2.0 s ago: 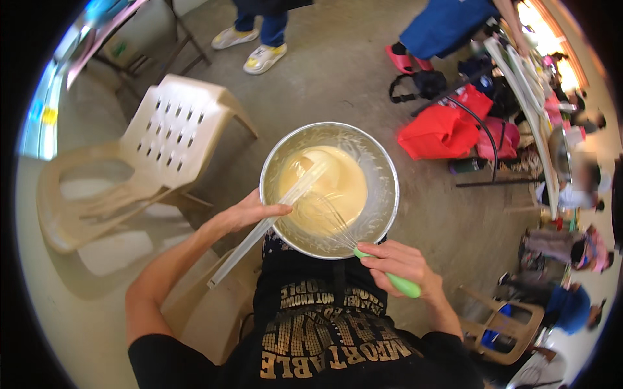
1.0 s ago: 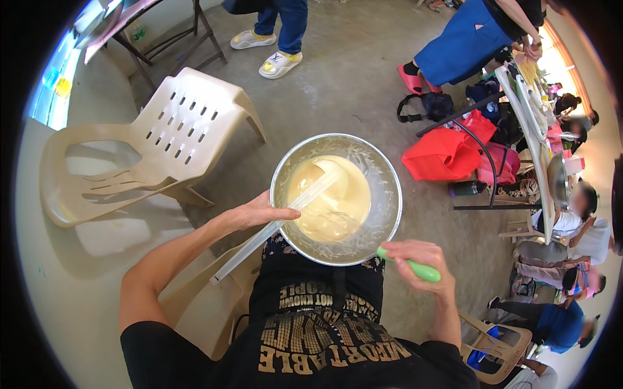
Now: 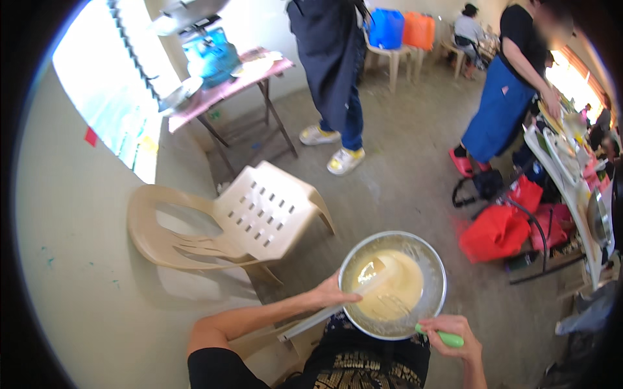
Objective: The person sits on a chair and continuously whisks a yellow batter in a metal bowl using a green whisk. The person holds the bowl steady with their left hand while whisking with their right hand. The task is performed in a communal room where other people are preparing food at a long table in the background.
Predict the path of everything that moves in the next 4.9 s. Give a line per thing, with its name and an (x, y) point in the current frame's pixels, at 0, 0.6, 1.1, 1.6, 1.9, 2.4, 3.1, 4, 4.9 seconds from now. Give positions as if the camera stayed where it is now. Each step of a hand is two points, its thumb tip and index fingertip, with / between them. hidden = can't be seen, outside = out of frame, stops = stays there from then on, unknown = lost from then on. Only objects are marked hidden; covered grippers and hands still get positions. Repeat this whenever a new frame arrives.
translucent plastic ladle: (347, 300) (342, 301) (352, 294) (349, 286) (350, 288) (347, 290) (351, 282) (346, 279) (345, 282)
left hand: (361, 298)/(357, 265) (356, 298)/(347, 253) (359, 291)/(352, 281) (353, 294)/(346, 282) (356, 292)/(348, 283) (356, 289)/(346, 286) (356, 288)/(356, 270) (352, 284)/(342, 250) (352, 284)/(347, 249)
right hand: (431, 333)/(426, 330) (427, 331)/(423, 328) (428, 331)/(423, 329) (425, 337)/(421, 332) (413, 347)/(409, 339) (415, 338)/(412, 328) (415, 340)/(411, 334) (431, 333)/(427, 328) (427, 342)/(424, 337)

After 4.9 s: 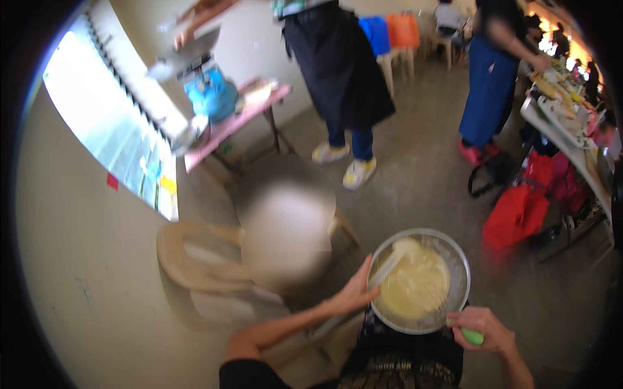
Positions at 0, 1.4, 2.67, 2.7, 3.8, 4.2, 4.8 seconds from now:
green-handled whisk: (444, 318) (430, 312) (427, 303) (430, 302) (434, 299) (433, 315) (433, 311)
translucent plastic ladle: (370, 286) (384, 286) (375, 281) stops
left hand: (378, 287)/(368, 253) (393, 286)/(379, 253) (384, 284)/(373, 252) (384, 285)/(373, 252) (378, 288)/(368, 255) stops
right hand: (457, 333)/(453, 328) (442, 319)/(435, 316) (436, 312)/(431, 307) (438, 311)/(433, 306) (440, 315)/(436, 307) (439, 327)/(433, 321) (438, 325)/(433, 319)

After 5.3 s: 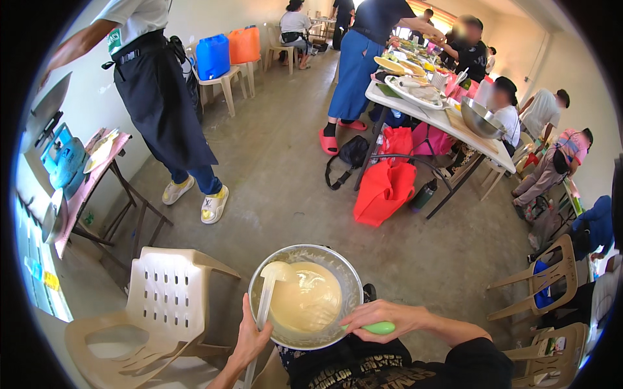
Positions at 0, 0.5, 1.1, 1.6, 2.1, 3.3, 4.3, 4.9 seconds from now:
green-handled whisk: (345, 328) (351, 314) (355, 312) (338, 285) (330, 288) (342, 313) (340, 307) (350, 305)
left hand: (269, 322)/(243, 294) (270, 322)/(245, 295) (268, 318)/(247, 289) (266, 318)/(255, 292) (265, 319)/(254, 295) stops
right hand: (359, 334)/(350, 330) (366, 324)/(358, 319) (375, 313)/(367, 312) (355, 288)/(347, 287) (350, 291)/(341, 288) (356, 319)/(347, 316) (354, 320)/(347, 315) (365, 319)/(355, 316)

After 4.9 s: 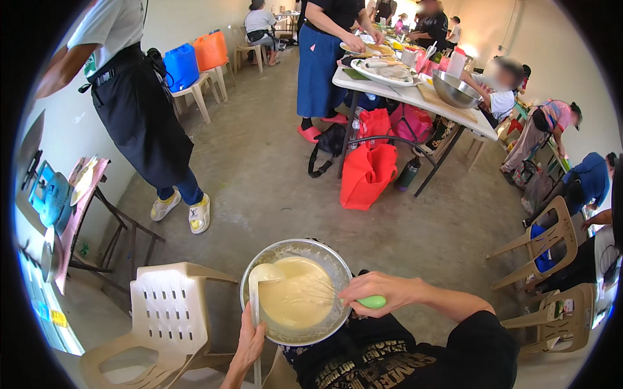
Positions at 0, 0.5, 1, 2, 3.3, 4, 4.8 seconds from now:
green-handled whisk: (341, 296) (339, 296) (333, 295) (320, 297) (337, 272) (344, 277) (315, 305)
right hand: (358, 307)/(348, 306) (351, 306)/(340, 303) (346, 304)/(339, 299) (342, 305)/(332, 302) (354, 266)/(345, 267) (361, 275)/(351, 275) (332, 301)/(322, 302)

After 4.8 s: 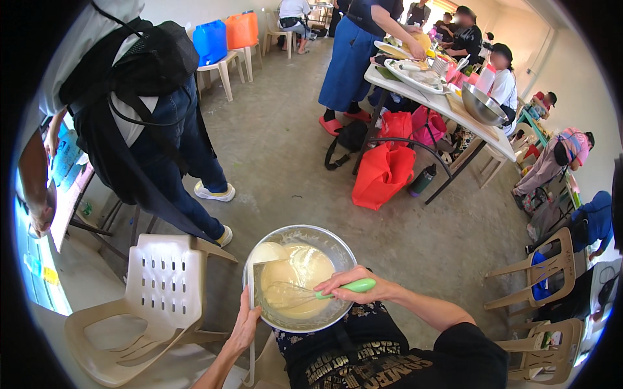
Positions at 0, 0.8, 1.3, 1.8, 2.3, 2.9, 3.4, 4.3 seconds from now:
green-handled whisk: (317, 295) (329, 307) (320, 284) (353, 280) (355, 303) (336, 294) (331, 284) (339, 261)
right hand: (335, 293)/(325, 293) (353, 305)/(340, 305) (343, 294)/(329, 292) (371, 284)/(362, 281) (375, 301)/(362, 298) (349, 305)/(341, 300) (350, 289)/(340, 285) (356, 265)/(349, 262)

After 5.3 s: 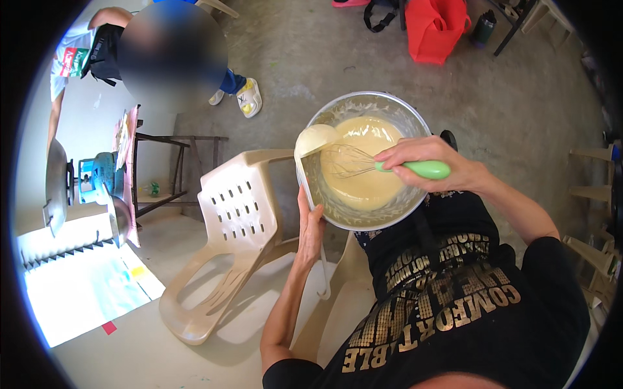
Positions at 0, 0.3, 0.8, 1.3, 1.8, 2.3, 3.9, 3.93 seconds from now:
green-handled whisk: (377, 166) (402, 193) (405, 200) (383, 180) (424, 172) (408, 147) (391, 141) (392, 141)
right hand: (399, 173)/(388, 168) (421, 196)/(408, 193) (431, 202)/(418, 200) (410, 203)/(399, 196) (444, 170)/(435, 168) (430, 126)/(414, 105) (406, 126)/(392, 107) (407, 126)/(393, 107)

